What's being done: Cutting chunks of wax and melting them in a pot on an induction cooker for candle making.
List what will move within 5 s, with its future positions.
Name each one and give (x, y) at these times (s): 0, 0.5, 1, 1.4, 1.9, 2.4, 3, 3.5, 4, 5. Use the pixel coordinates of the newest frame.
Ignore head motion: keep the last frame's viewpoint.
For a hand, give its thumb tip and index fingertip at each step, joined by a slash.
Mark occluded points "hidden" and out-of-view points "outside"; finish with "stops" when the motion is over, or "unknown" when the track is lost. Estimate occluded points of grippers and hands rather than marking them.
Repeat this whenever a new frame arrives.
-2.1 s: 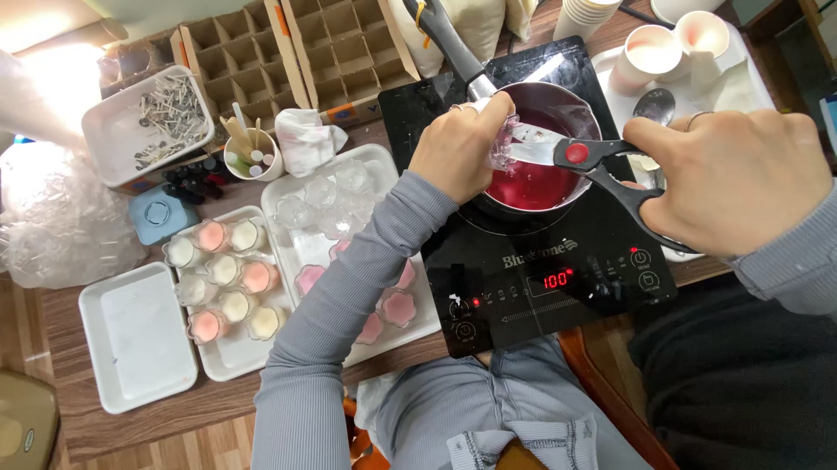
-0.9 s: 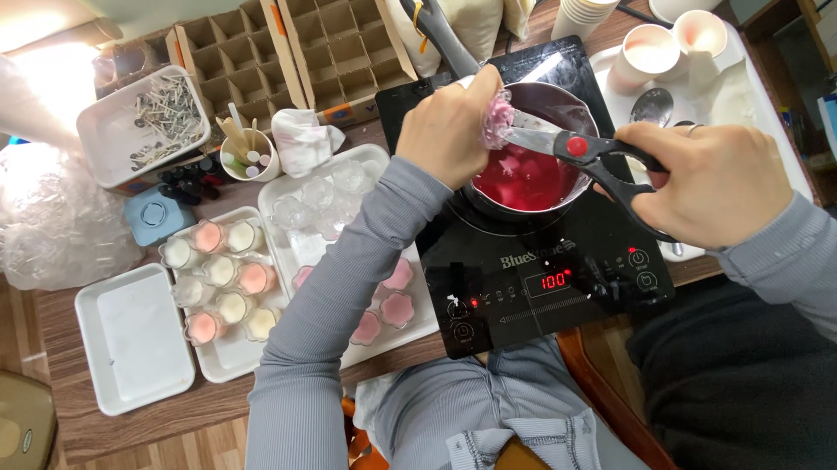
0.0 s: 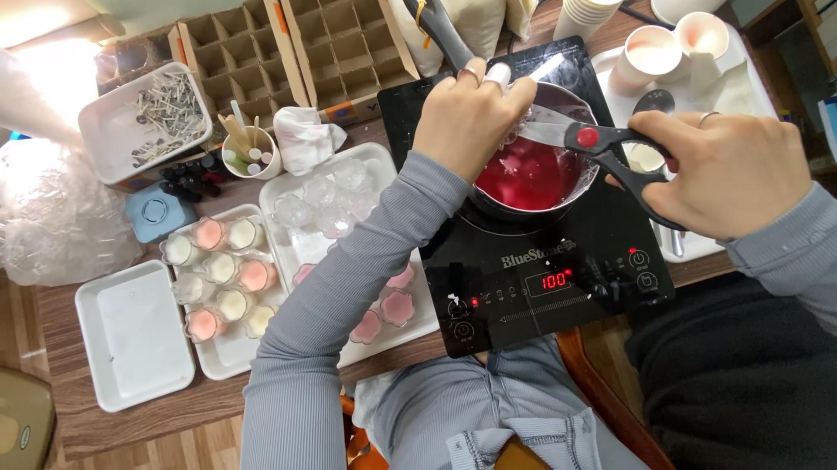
black-handled scissors with red pivot: (602, 142) (619, 162) (635, 148) (603, 154) (614, 154) (610, 172) (594, 169) (598, 162) (625, 165) (651, 156)
flower-shaped glass candle cup: (507, 123) (507, 121) (477, 114) (515, 129) (520, 125) (520, 129) (510, 124) (494, 114) (478, 109) (489, 129)
left hand: (506, 96)/(505, 93) (506, 96)/(507, 88) (479, 112)/(482, 76) (514, 106)/(514, 104) (519, 102)/(517, 94) (520, 102)/(518, 95) (505, 96)/(496, 98) (476, 112)/(492, 79) (508, 146)/(458, 84) (470, 153)/(495, 93)
right hand: (647, 175)/(640, 129) (682, 190)/(663, 144) (690, 190)/(680, 132) (664, 183)/(660, 149) (672, 191)/(662, 136) (665, 208)/(664, 171) (652, 207)/(651, 178) (644, 199)/(640, 162) (660, 195)/(672, 156) (691, 183)/(702, 141)

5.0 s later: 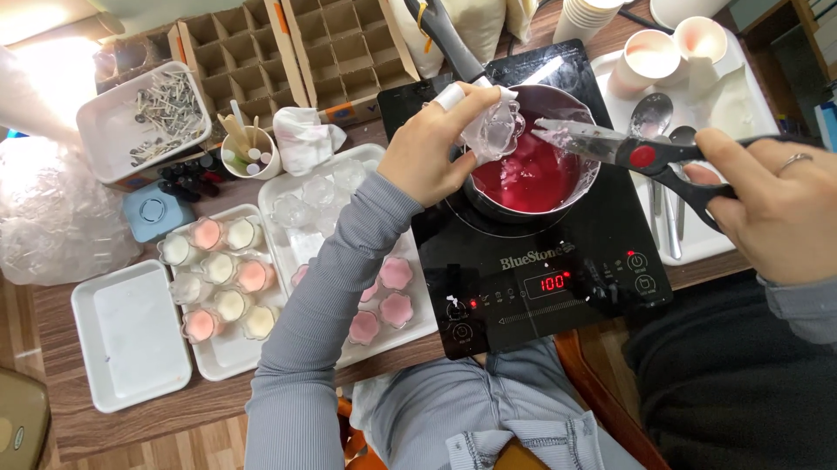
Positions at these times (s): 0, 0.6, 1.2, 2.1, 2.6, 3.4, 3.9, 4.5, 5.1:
black-handled scissors with red pivot: (653, 158) (622, 163) (613, 167) (617, 186) (589, 193) (570, 194) (573, 174) (578, 171) (578, 161)
flower-shaped glass candle cup: (492, 129) (501, 141) (498, 155) (485, 147) (497, 129) (493, 128) (492, 119) (497, 118) (489, 113)
left hand: (472, 153)/(498, 93) (492, 172)/(504, 105) (493, 180)/(492, 121) (482, 161)/(483, 108) (473, 134)/(498, 96) (472, 126)/(496, 92) (472, 114)/(495, 82) (484, 115)/(500, 82) (471, 112)/(489, 78)
right hand: (693, 185)/(704, 144) (685, 190)/(672, 142) (679, 179)/(658, 143) (661, 213)/(661, 167) (598, 240)/(612, 193) (571, 237)/(584, 195) (574, 220)/(598, 179) (587, 224)/(612, 183) (593, 205)/(611, 162)

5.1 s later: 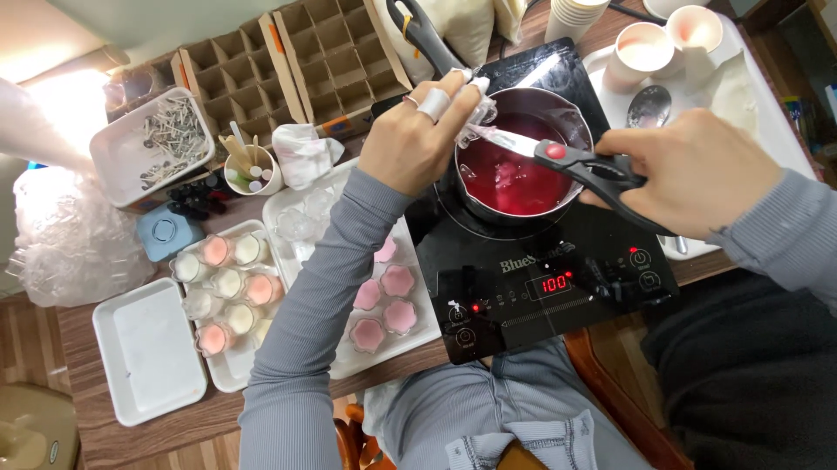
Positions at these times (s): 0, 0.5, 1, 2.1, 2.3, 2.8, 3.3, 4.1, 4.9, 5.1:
black-handled scissors with red pivot: (569, 158) (575, 142) (567, 149) (610, 151) (615, 143) (587, 157) (580, 159) (596, 168) (607, 171) (607, 167)
flower-shaped glass candle cup: (476, 115) (480, 118) (487, 121) (468, 138) (469, 139) (483, 135) (485, 134) (493, 132) (479, 126) (476, 130)
left hand: (458, 115)/(473, 81) (469, 119)/(484, 83) (480, 115)/(500, 84) (470, 166)/(460, 106) (473, 159)/(463, 104) (468, 157)/(481, 104) (466, 134)/(490, 100) (485, 130)/(511, 101) (476, 147)/(468, 89) (481, 149)/(465, 92)
right hand: (586, 201)/(603, 157) (604, 182)/(617, 144) (599, 181)/(606, 149) (656, 142)/(642, 112) (673, 145)/(651, 113) (640, 171)/(638, 149) (640, 167)/(630, 138) (642, 176)/(650, 159) (668, 171)/(651, 138) (667, 168)/(649, 134)

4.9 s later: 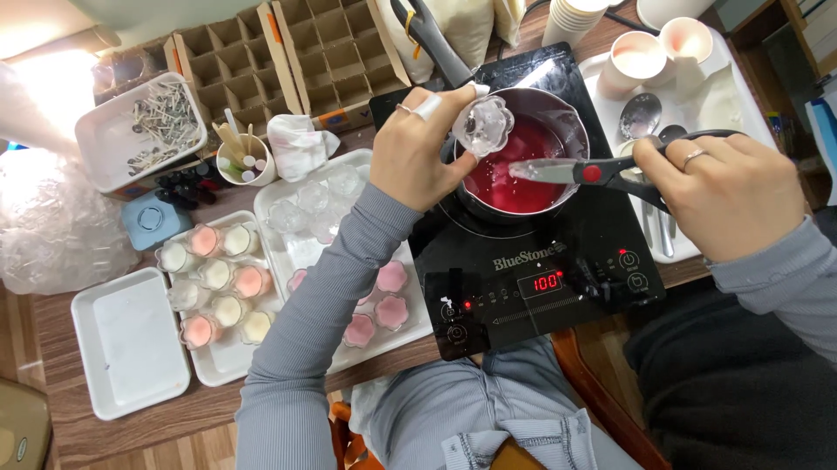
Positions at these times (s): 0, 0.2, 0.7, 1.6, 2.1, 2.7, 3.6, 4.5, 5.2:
black-handled scissors with red pivot: (605, 174) (605, 170) (651, 142) (582, 153) (597, 155) (598, 155) (619, 159) (610, 173) (617, 166)
flower-shaped glass candle cup: (483, 125) (479, 129) (489, 132) (495, 137) (491, 128) (490, 123) (473, 119) (462, 132) (459, 144)
left hand: (478, 146)/(474, 88) (483, 148)/(470, 90) (492, 158)/(478, 97) (496, 163)/(487, 102) (470, 144)/(488, 97) (471, 140)/(491, 95) (458, 145)/(467, 86) (477, 165)/(444, 108) (473, 169)/(452, 115)
right hand: (664, 175)/(648, 143) (663, 172)/(647, 139) (698, 170)/(698, 118) (636, 170)/(644, 144) (655, 185)/(651, 137) (646, 171)/(646, 134) (665, 182)/(663, 147) (671, 176)/(647, 144) (630, 212)/(636, 159)

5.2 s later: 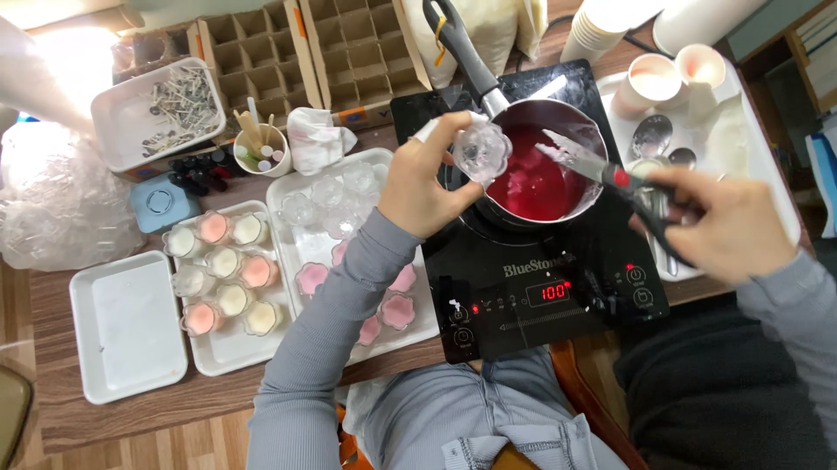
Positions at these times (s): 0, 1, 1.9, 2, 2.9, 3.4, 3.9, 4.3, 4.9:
black-handled scissors with red pivot: (628, 183) (448, 222) (382, 237) (387, 233) (392, 238) (415, 232) (594, 191) (621, 183) (607, 168)
flower-shaped glass candle cup: (480, 150) (346, 183) (302, 240) stops
flower-shaped glass candle cup: (313, 279) (313, 279) (313, 279) (313, 279) (312, 277) (310, 261) (443, 167) (509, 134) (502, 136)
left hand: (491, 175)/(476, 121) (371, 203)/(329, 165) (320, 249)/(283, 239) (323, 250)/(284, 237) (333, 290)/(292, 267) (339, 272)/(298, 249) (454, 198)/(441, 134) (517, 152)/(515, 101) (494, 129)/(495, 112)
right hand: (638, 228)/(646, 178) (452, 271)/(447, 254) (383, 277)/(379, 266) (388, 273)/(383, 264) (397, 276)/(390, 263) (419, 279)/(409, 252) (592, 241)/(608, 184) (657, 225)/(648, 168) (650, 209)/(647, 146)

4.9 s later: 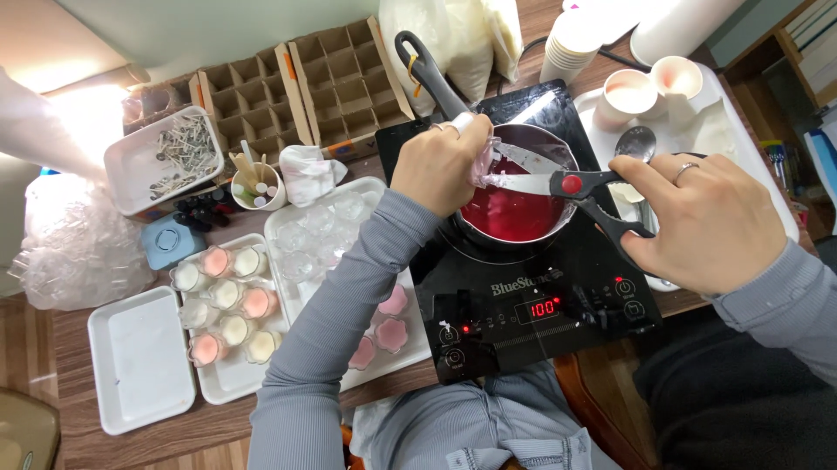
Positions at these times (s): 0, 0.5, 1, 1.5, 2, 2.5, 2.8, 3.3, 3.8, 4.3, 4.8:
black-handled scissors with red pivot: (585, 187) (582, 184) (572, 182) (568, 185) (565, 186) (565, 183) (570, 184) (578, 181) (601, 192) (611, 194) (613, 172)
flower-shaped glass candle cup: (483, 161) (486, 165) (488, 162) (495, 161) (495, 164) (495, 164) (500, 165) (504, 155) (491, 147) (481, 147) (482, 152)
left hand: (475, 154)/(475, 138) (466, 159)/(479, 133) (469, 155)/(476, 135) (478, 155)/(481, 139) (475, 159)/(481, 143) (477, 157)/(480, 142) (499, 145)/(489, 142) (500, 133)/(492, 133) (483, 149)/(475, 91) (488, 175)/(471, 115) (486, 177)/(487, 124)
right hand: (630, 225)/(621, 164) (639, 217)/(623, 159) (625, 211)/(615, 157) (616, 213)/(618, 175) (619, 213)/(610, 169) (615, 206)/(618, 177) (621, 209)/(613, 172) (629, 207)/(617, 176) (640, 210)/(651, 184) (660, 212)/(647, 176) (651, 192)/(668, 153)

